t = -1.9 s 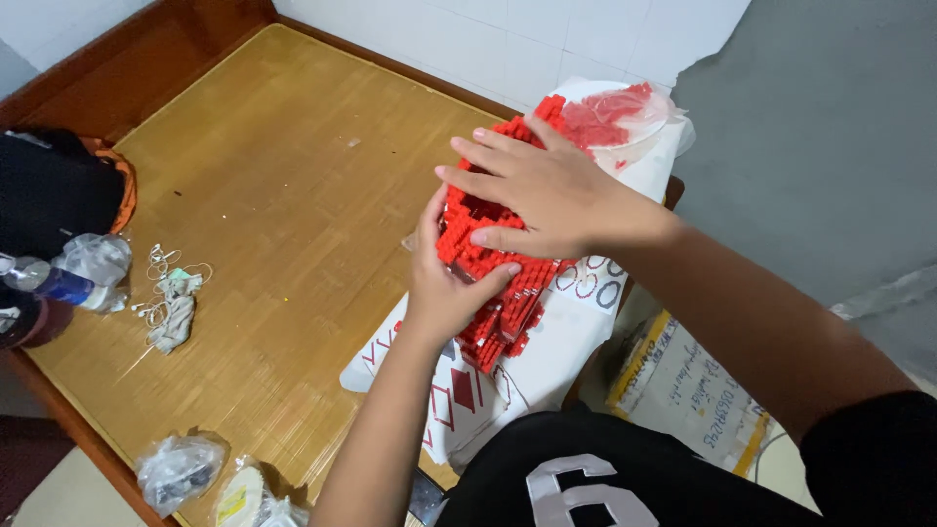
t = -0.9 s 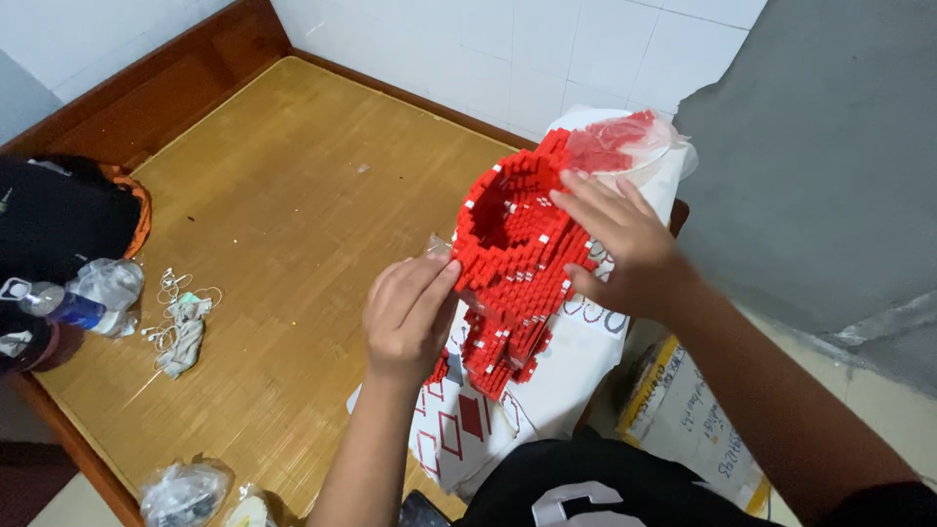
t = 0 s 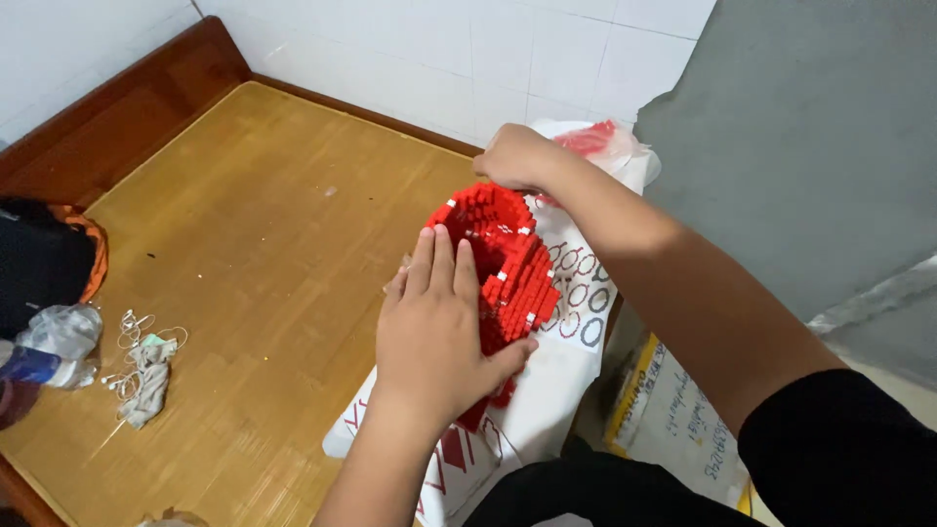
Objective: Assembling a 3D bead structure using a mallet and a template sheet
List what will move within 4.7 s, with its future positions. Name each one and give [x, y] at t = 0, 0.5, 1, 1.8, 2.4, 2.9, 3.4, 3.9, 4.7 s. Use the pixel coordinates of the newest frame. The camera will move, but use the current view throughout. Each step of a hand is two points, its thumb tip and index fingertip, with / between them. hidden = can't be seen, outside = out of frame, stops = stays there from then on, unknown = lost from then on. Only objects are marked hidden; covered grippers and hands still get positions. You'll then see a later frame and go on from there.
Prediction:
red bead figure: [498, 285] [483, 300] [469, 302] [475, 300] [467, 299] [479, 308] [486, 296] [479, 305] [491, 291]
left hand: [534, 342]/[461, 242] [488, 298]/[406, 213] [446, 348]/[383, 237] [490, 334]/[418, 254] [478, 332]/[409, 258] [488, 333]/[415, 259] [487, 328]/[413, 253] [490, 328]/[412, 251] [394, 373]/[397, 340]
right hand: [482, 171]/[501, 172] [428, 195]/[463, 214] [436, 272]/[412, 228] [463, 205]/[444, 160] [420, 311]/[389, 257] [415, 252]/[401, 175] [457, 200]/[473, 161] [412, 269]/[424, 211] [592, 291]/[570, 310]

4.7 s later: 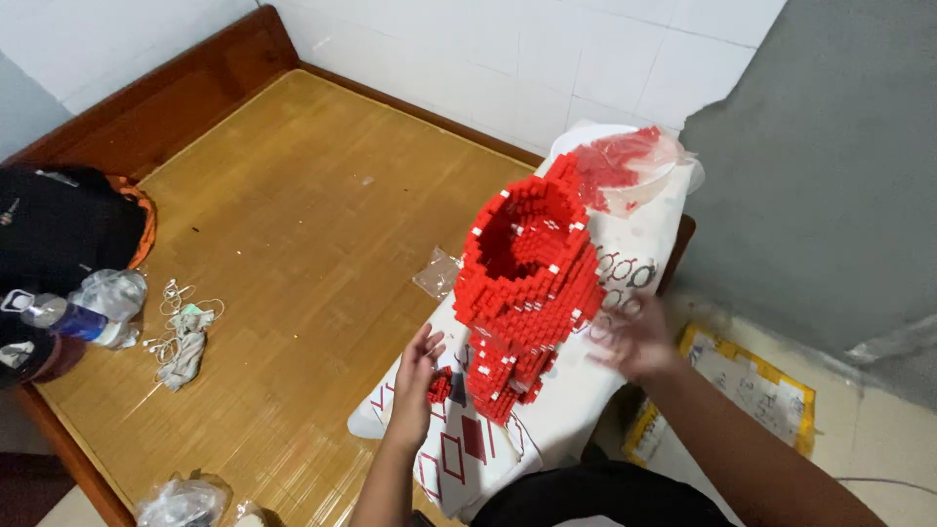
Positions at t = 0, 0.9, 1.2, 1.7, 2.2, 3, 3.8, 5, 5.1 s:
red bead figure: [527, 285] [519, 291] [524, 294] [533, 277] [473, 267] [476, 275] [465, 281] [422, 301] [422, 301]
left hand: [426, 358]/[428, 326] [477, 279]/[480, 298] [438, 310]/[445, 323] [410, 348]/[421, 358] [408, 379]/[420, 386] [408, 391]/[422, 396] [421, 358]/[437, 366] [524, 460]/[522, 466] [546, 459]/[543, 459]
right hand: [629, 294]/[607, 310] [571, 313]/[538, 337] [565, 316]/[536, 338] [556, 308]/[533, 332] unknown

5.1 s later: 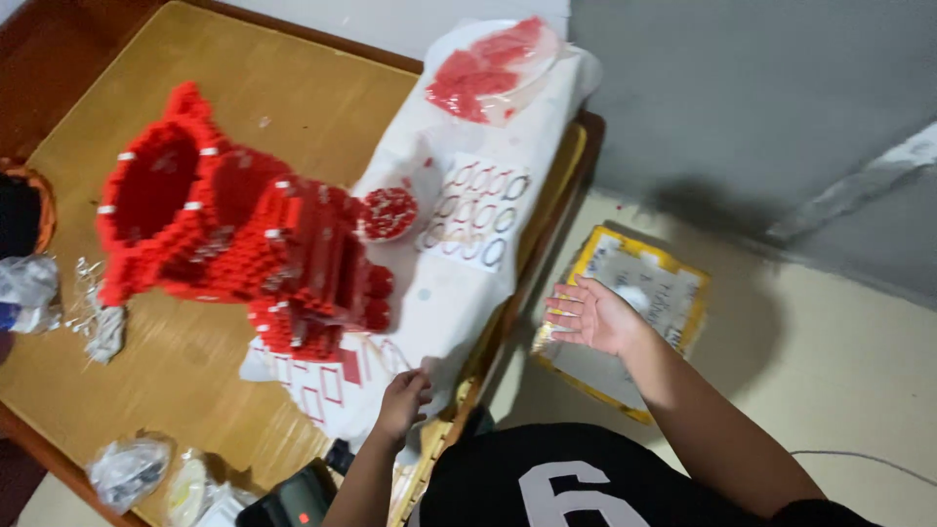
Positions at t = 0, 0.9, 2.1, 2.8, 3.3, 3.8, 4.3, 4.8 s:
small wooden mallet: hidden hidden hidden [502, 241] [500, 179] [511, 171] stops
left hand: [422, 373]/[426, 374] [519, 355]/[509, 354] [499, 235]/[484, 222] [508, 274]/[476, 255] [508, 238]/[488, 232] [517, 234]/[492, 222] [511, 230]/[494, 222] [508, 219]/[491, 202]
right hand: [575, 279]/[552, 290] [690, 289]/[664, 299] [485, 217]/[503, 218] [495, 232]/[488, 226] [506, 183]/[496, 184] [499, 176]/[495, 172] [496, 166]/[498, 160] [494, 176]/[499, 170]

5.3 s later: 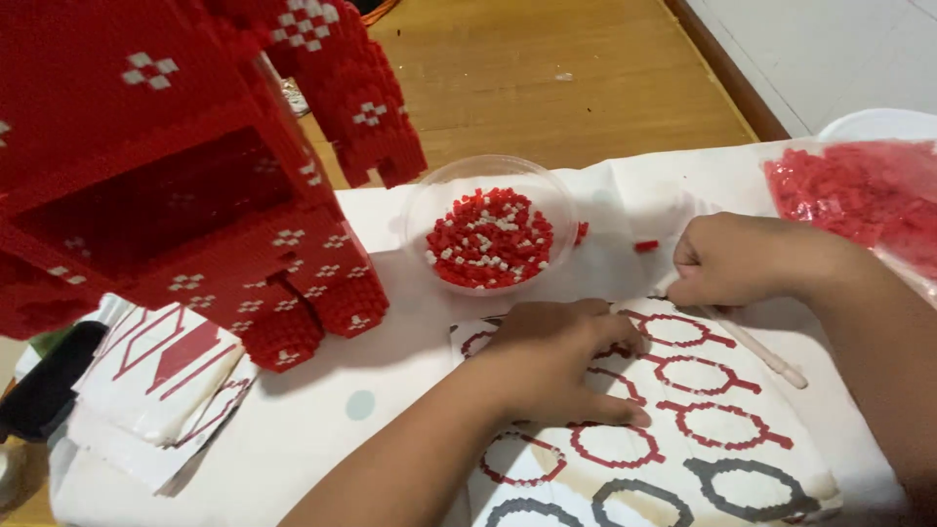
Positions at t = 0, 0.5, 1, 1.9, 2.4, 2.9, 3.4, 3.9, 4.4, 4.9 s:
left hand: [641, 428]/[639, 359] [630, 424]/[631, 352] [636, 421]/[629, 355] [634, 418]/[628, 346] [631, 420]/[629, 338] [634, 421]/[632, 338] [631, 420]/[630, 336] [644, 420]/[639, 332] [643, 419]/[643, 328] [653, 436]/[644, 327]
right hand: [683, 297]/[712, 299] [665, 285]/[715, 275] [698, 160]/[714, 186] [626, 183]/[619, 167] [633, 187]/[654, 182] [637, 185]/[655, 188] [631, 179]/[666, 202] [638, 179]/[650, 168] [641, 197]/[653, 164] [637, 206]/[652, 199]

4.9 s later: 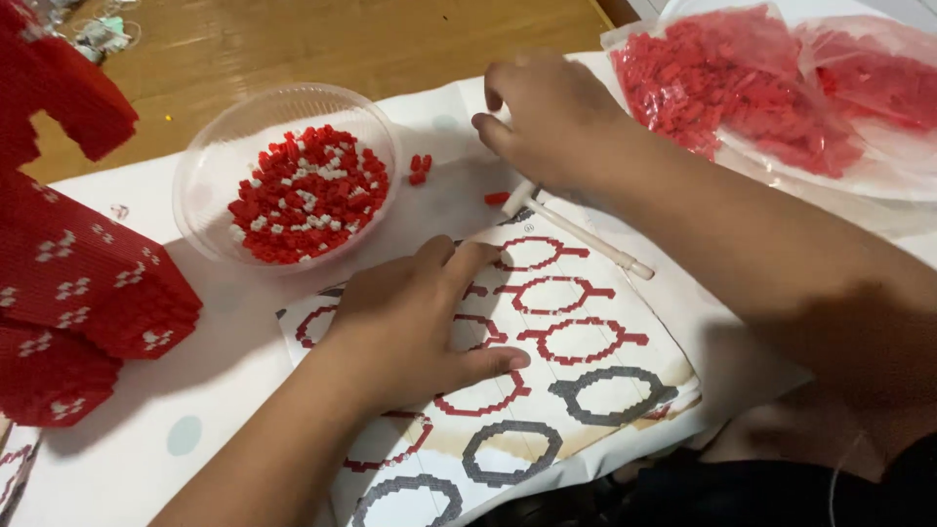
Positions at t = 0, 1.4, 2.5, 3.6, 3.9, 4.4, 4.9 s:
small wooden mallet: [580, 234] [548, 179] [531, 185] [551, 153] [633, 167] stops
small red brick bead: [496, 198] [496, 198] [500, 204] [505, 157] [490, 225] [502, 302] hidden
left hand: [520, 366]/[500, 254] [510, 391]/[521, 308] [486, 323]/[474, 241] [495, 334]/[471, 219] [479, 341]/[459, 225] [496, 322]/[491, 297] [479, 314]/[477, 302]
right hand: [479, 119]/[496, 109] [541, 197]/[540, 180] [508, 211]/[490, 209] [506, 165]/[488, 153] [492, 237]/[488, 225] [516, 314]/[521, 302] [799, 282]/[781, 279]

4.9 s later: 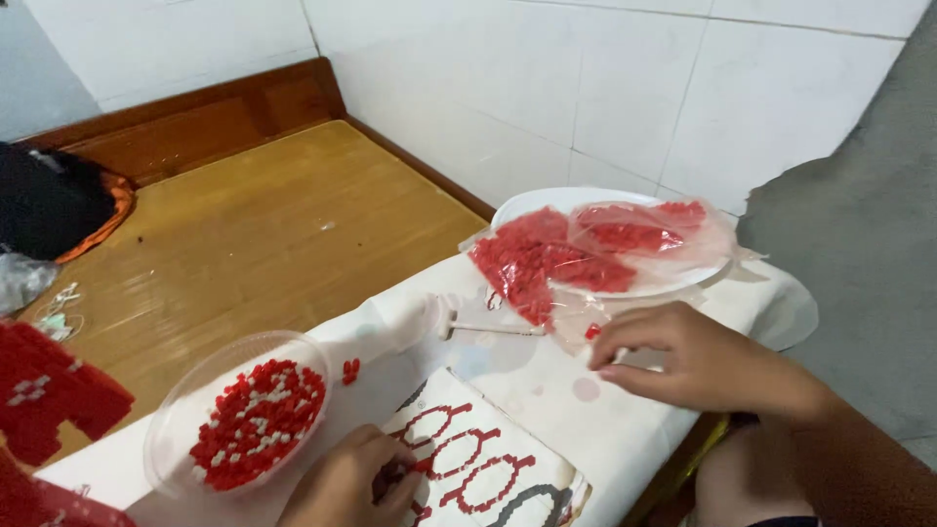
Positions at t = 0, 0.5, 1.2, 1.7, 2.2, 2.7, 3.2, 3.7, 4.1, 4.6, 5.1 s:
left hand: [417, 480]/[415, 469] [413, 475]/[416, 456] [425, 476]/[426, 460] stops
right hand: [601, 374]/[597, 375] [602, 379]/[582, 351] [583, 381]/[540, 293] [579, 374]/[547, 307] [573, 381]/[546, 310] [558, 364]/[545, 297] [555, 386]/[561, 326] [550, 376]/[563, 308] [548, 371]/[586, 316] [546, 377]/[565, 313] [547, 385]/[560, 322]

